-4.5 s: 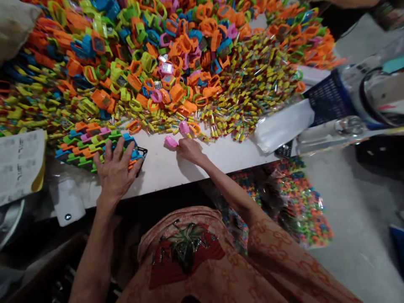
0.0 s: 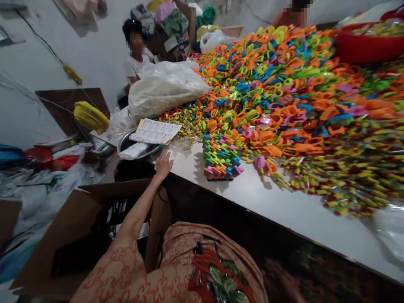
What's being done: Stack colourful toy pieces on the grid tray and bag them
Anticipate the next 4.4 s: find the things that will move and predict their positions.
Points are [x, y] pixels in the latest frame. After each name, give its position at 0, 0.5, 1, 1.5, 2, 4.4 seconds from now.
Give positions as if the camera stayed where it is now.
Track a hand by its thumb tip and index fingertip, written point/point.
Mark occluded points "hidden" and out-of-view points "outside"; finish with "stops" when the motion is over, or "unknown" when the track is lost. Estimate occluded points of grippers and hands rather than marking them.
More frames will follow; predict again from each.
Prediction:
clear plastic bag: [177, 152] [178, 146] [191, 124] [197, 131] [221, 135] [211, 128]
left hand: [172, 160]/[172, 153] [175, 143]/[179, 143] [189, 104]/[188, 101] [238, 142]/[242, 120] [221, 144]/[225, 141] [201, 130]/[198, 133]

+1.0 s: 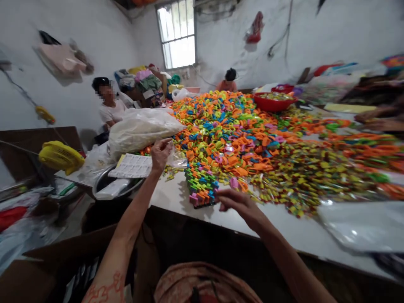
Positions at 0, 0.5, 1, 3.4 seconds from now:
clear plastic bag: [175, 157] [182, 163] [201, 164] [192, 159]
left hand: [172, 142]/[172, 140] [214, 169]/[213, 153] [202, 172]/[205, 169] [184, 162]/[182, 165]
right hand: [219, 198]/[215, 197] [207, 162]/[202, 169] [222, 158]/[229, 163] unknown

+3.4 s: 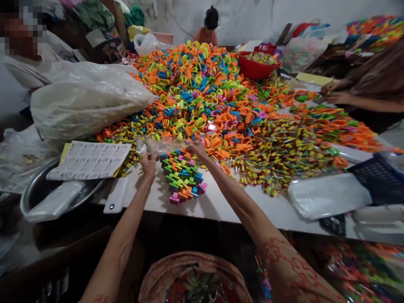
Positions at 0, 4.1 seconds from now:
grid tray stacked with colourful toy watches: [182, 177] [195, 226]
clear plastic bag: [167, 148] [200, 204]

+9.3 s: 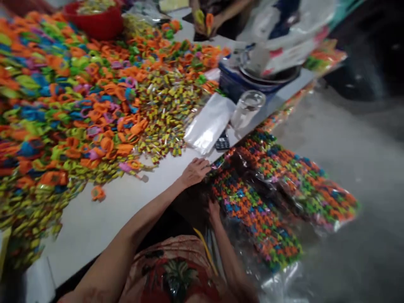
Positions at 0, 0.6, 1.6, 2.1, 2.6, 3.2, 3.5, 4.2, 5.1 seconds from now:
orange toy watch: [98, 194] [98, 194] [98, 194] [98, 194] [92, 214] [90, 232] [92, 233] [94, 226] [74, 232]
small yellow candy tube: hidden hidden hidden [87, 194] [98, 209] [88, 225] [93, 223] [99, 215] [81, 218]
left hand: [206, 170]/[210, 170] [127, 195]/[129, 189] [95, 215]/[91, 202] [100, 202]/[92, 199] [89, 204]/[93, 203] [87, 217]/[98, 225] [90, 217]/[101, 226] [101, 220]/[99, 224] [71, 179]/[59, 176]
right hand: [208, 191]/[202, 191] [144, 172]/[145, 170] [101, 202]/[102, 199] [83, 193]/[90, 190] [93, 212]/[105, 209] [85, 228]/[94, 223] [88, 229]/[95, 223] [119, 208]/[124, 191] [123, 195]/[123, 185]

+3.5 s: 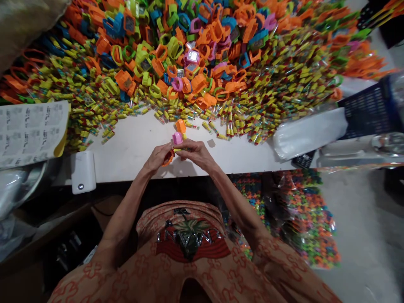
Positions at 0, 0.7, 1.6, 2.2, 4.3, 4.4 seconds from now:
orange toy watch: [169, 157] [149, 149] [124, 142] stops
small yellow candy tube: [177, 150] [157, 143] [139, 135] [127, 129] stops
left hand: [176, 142]/[170, 155] [156, 148]/[152, 150] [137, 85]/[124, 73] [197, 102]/[196, 88] [190, 136]/[194, 141] unknown
right hand: [176, 153]/[172, 149] [179, 148]/[187, 135] [187, 138]/[189, 129] [189, 134]/[192, 122] [199, 131]/[202, 134] [201, 133]/[203, 134]

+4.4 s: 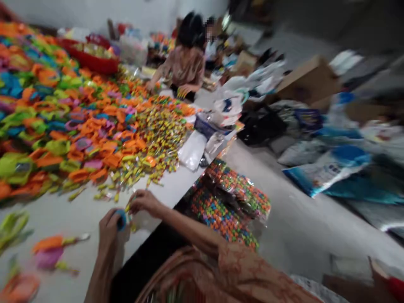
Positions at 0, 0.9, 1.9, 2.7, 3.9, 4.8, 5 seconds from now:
blue toy watch: [119, 217] [127, 231] [34, 279] stops
orange toy watch: hidden hidden hidden hidden hidden [91, 206] [106, 211]
small yellow candy tube: [129, 206] [130, 219] hidden [32, 258] stops
small yellow candy tubes: hidden hidden [121, 227] [101, 198] [121, 244] [132, 202] [128, 205]
right hand: [126, 204]/[131, 201] [131, 219]/[132, 211] [127, 221]/[126, 225] [94, 194]/[99, 198] [115, 255]/[123, 245] [124, 207]/[129, 206] [119, 212]/[123, 210]

